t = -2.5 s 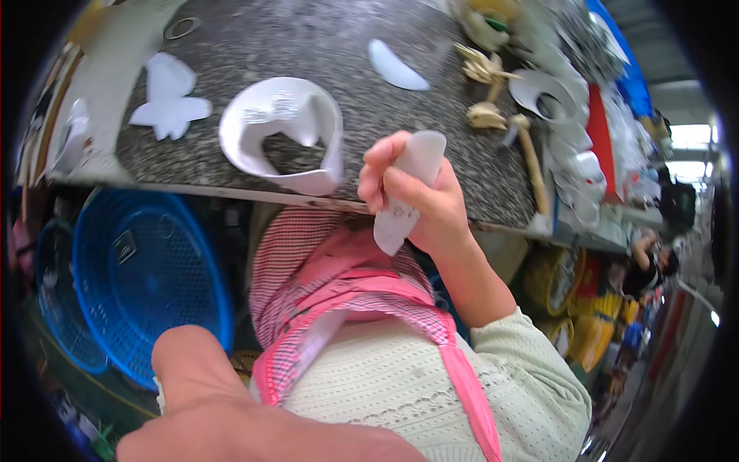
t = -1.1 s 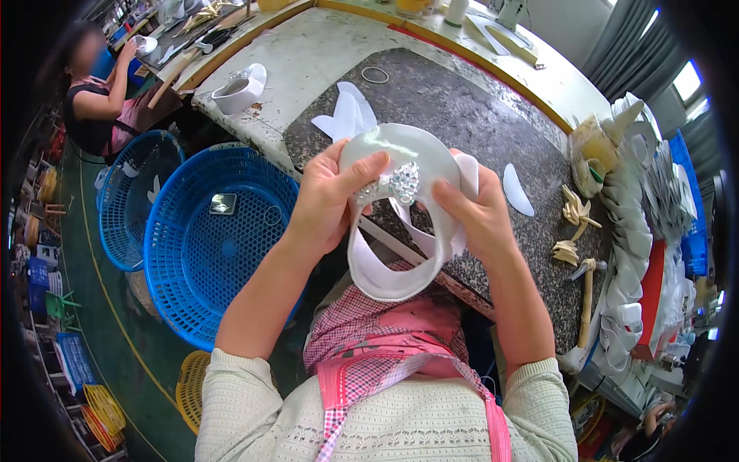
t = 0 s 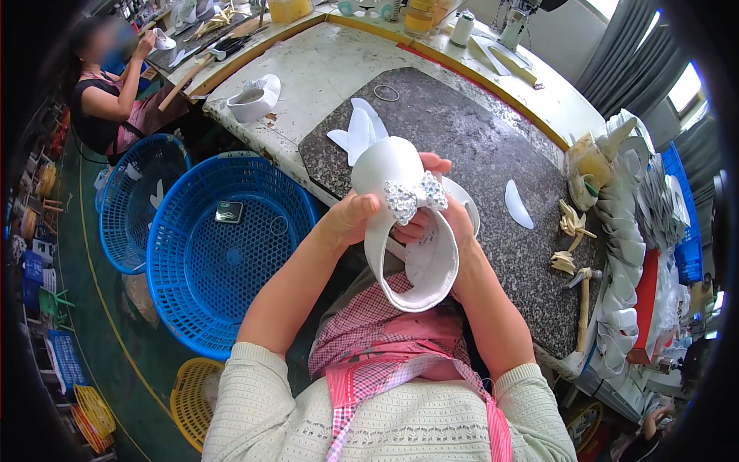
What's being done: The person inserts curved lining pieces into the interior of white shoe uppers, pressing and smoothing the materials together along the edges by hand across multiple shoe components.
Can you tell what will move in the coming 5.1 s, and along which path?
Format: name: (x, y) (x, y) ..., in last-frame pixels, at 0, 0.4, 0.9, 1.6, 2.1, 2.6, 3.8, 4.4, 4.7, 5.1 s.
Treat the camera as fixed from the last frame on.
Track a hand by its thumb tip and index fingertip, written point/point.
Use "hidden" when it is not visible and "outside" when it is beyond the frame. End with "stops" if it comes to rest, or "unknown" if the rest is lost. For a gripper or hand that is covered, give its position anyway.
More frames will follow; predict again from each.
white shoe upper with rhinestone bow: (404, 219) (316, 108) (306, 99) (280, 87) (318, 86) (347, 120) (393, 144) (402, 151) (403, 150) (383, 162)
white shoe upper with rhinestone bow: (464, 208) (464, 208) (425, 228) (444, 201) (452, 185) stops
long curved white lining piece: (450, 222) (442, 228) (450, 208) (469, 182) (429, 163) (416, 210) (447, 225) (454, 230) (454, 227) (431, 253)
left hand: (374, 199)/(430, 157) (264, 100)/(305, 84) (261, 79)/(284, 73) (237, 82)/(260, 67) (269, 65)/(292, 60) (294, 80)/(338, 76) (316, 92)/(353, 92) (343, 99)/(365, 91) (343, 101)/(366, 93) (322, 107)/(396, 97)
right hand: (428, 172)/(411, 194) (441, 185)/(431, 191) (447, 165)/(439, 170) (472, 138)/(464, 134) (412, 162)/(402, 141) (446, 145)/(392, 140) (415, 200)/(437, 200) (423, 201)/(444, 207) (424, 199)/(445, 205) (443, 219)/(419, 194)

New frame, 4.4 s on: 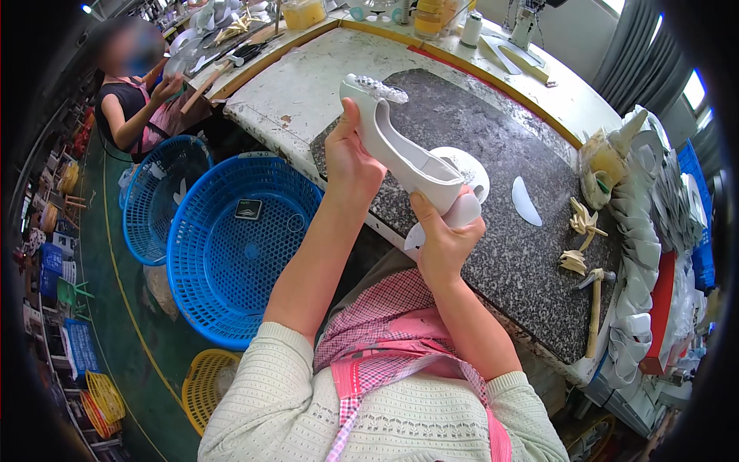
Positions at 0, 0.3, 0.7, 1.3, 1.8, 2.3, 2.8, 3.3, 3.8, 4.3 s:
white shoe upper with rhinestone bow: (398, 144) (399, 144) (379, 155) (447, 180) (476, 175) (659, 222) (616, 261) stops
long curved white lining piece: (448, 219) (447, 217) (425, 242) (444, 233) (495, 227) (643, 255) (569, 260) (489, 226) (479, 247) (476, 258)
left hand: (343, 98)/(365, 90) (344, 100)/(367, 93) (321, 106)/(391, 95) (426, 213)/(422, 191) (442, 231)/(443, 219) (471, 241)/(485, 196) (457, 231)/(474, 204) (458, 248)/(456, 256) (461, 246)/(463, 243) (458, 260)/(459, 252)
right hand: (417, 191)/(438, 197) (418, 190)/(440, 195) (434, 208)/(415, 185) (457, 192)/(447, 191) (495, 194)/(492, 181) (644, 262)/(646, 251) (586, 247)/(550, 235) (497, 216)/(491, 206) (478, 237)/(477, 234) (472, 250)/(472, 247)

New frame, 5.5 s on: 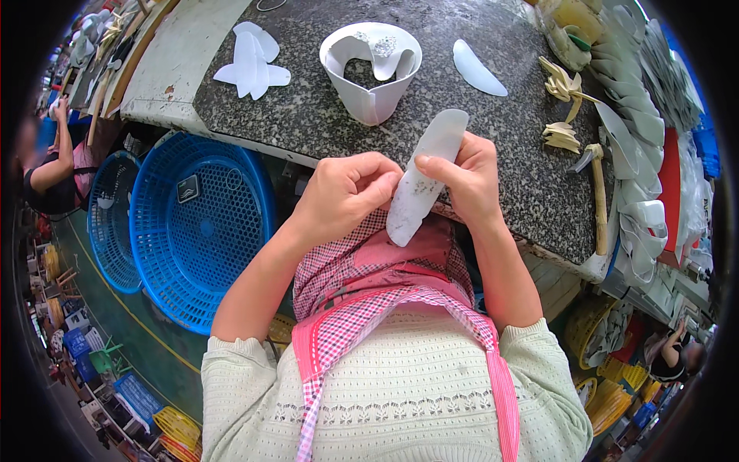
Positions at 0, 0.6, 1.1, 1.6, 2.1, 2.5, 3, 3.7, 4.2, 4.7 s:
white shoe upper with rhinestone bow: (371, 72) (371, 72) (371, 72) (376, 83) (381, 90) (388, 87) (395, 67) (395, 63) (395, 61) (416, 62)
long curved white lining piece: (426, 177) (423, 175) (442, 160) (453, 165) (441, 172) (419, 156) (438, 95) (435, 93) (437, 90) (449, 106)
left hand: (398, 181)/(399, 182) (365, 151)/(375, 128) (400, 146)/(401, 114) (398, 132)/(383, 114) (393, 114)/(389, 121) (389, 81)/(402, 106) (389, 135)/(416, 83) (391, 129)/(413, 83) (392, 118)/(416, 83) (401, 112)/(416, 94)
right hand: (421, 160)/(419, 155) (416, 160)/(415, 155) (457, 139)/(448, 139) (473, 166)/(469, 130) (456, 172)/(455, 154) (436, 150)/(443, 131) (462, 84)/(464, 71) (453, 81)/(457, 69) (453, 83)/(458, 68) (440, 109)/(463, 103)

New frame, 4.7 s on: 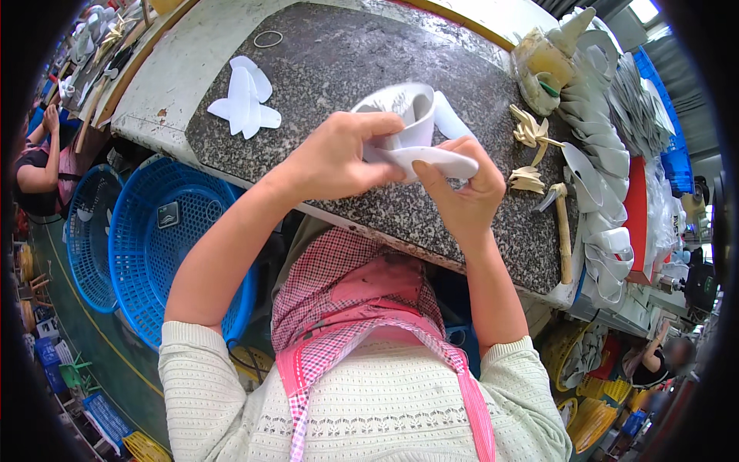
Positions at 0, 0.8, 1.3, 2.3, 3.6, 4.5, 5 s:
white shoe upper with rhinestone bow: (398, 118) (345, 145) (345, 140) (357, 166) (381, 138) (407, 179) (399, 153)
long curved white lining piece: (425, 161) (351, 181) (350, 177) (366, 164) (381, 158) (463, 115) (462, 100)
left hand: (382, 165)/(397, 148) (335, 191)/(335, 182) (339, 177)/(350, 173) (349, 187)/(333, 173) (374, 196)/(358, 168) (321, 202)/(380, 123) (347, 175)/(353, 124)
right hand: (417, 163)/(438, 157) (358, 176)/(378, 172) (355, 172)/(384, 163) (369, 177)/(383, 166) (385, 172)/(396, 157) (549, 136)/(477, 122) (527, 123)/(482, 126)

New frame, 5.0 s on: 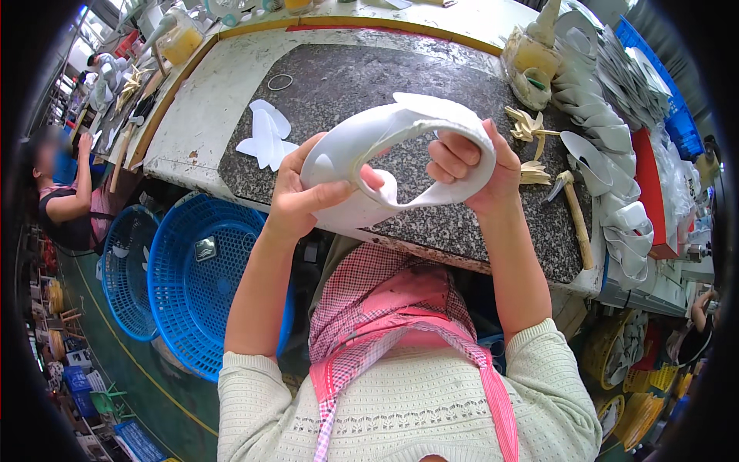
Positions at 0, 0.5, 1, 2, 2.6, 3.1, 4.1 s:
white shoe upper with rhinestone bow: (393, 162) (373, 150) (439, 128) (415, 101) (378, 106) (404, 138) (393, 141)
long curved white lining piece: (436, 109) (417, 157) hidden hidden hidden (400, 172) (405, 173)
left hand: (355, 186)/(355, 145) (337, 157)/(336, 121) (389, 169)/(399, 139) (384, 81)/(383, 82) (383, 165)/(394, 148) (375, 190)/(379, 181) (388, 194)/(396, 182)
right hand: (498, 115)/(457, 126) (451, 166)/(457, 163) (472, 83)/(476, 95) (413, 107)/(411, 96) (417, 146)/(402, 144) (418, 197)/(407, 184) (431, 200)/(426, 189)

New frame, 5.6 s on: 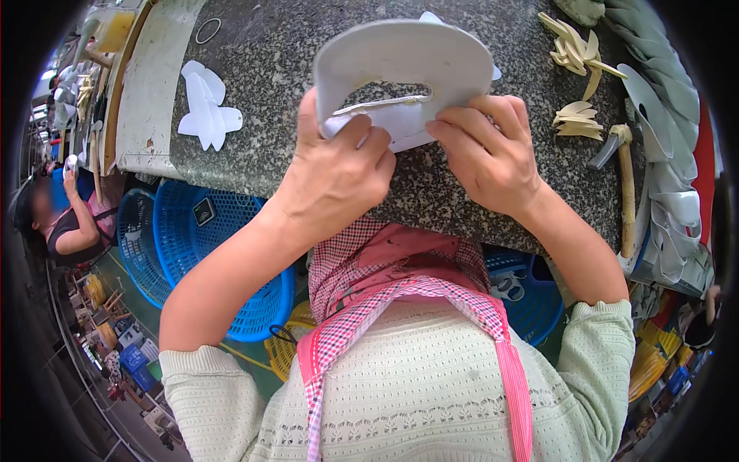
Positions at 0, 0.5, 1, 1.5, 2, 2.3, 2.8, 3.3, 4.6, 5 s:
white shoe upper with rhinestone bow: (398, 79) (428, 91) (440, 64) (425, 68) (414, 71) (396, 78) (397, 58) (396, 70) (428, 125) (416, 132)
long curved white lining piece: (398, 125) (415, 118) (430, 111) (409, 110) (381, 113) (370, 115) (381, 101) (388, 108) hidden hidden
left hand: (367, 167)/(374, 152) (430, 223)/(456, 200) (403, 122)/(401, 117) (386, 114)/(378, 103) (367, 137)/(362, 115) (348, 157)/(349, 137) (349, 136)/(365, 111) (375, 171)/(381, 137) (369, 192)/(364, 174) (379, 206)/(371, 202)
right hand: (452, 150)/(444, 134) (458, 148)/(455, 136) (459, 117)/(448, 96) (444, 133)/(438, 120) (422, 142)/(404, 109) (414, 139)/(398, 106) (417, 131)/(407, 110) (393, 114)/(404, 91) (405, 146)/(398, 111) (397, 140)/(379, 112)

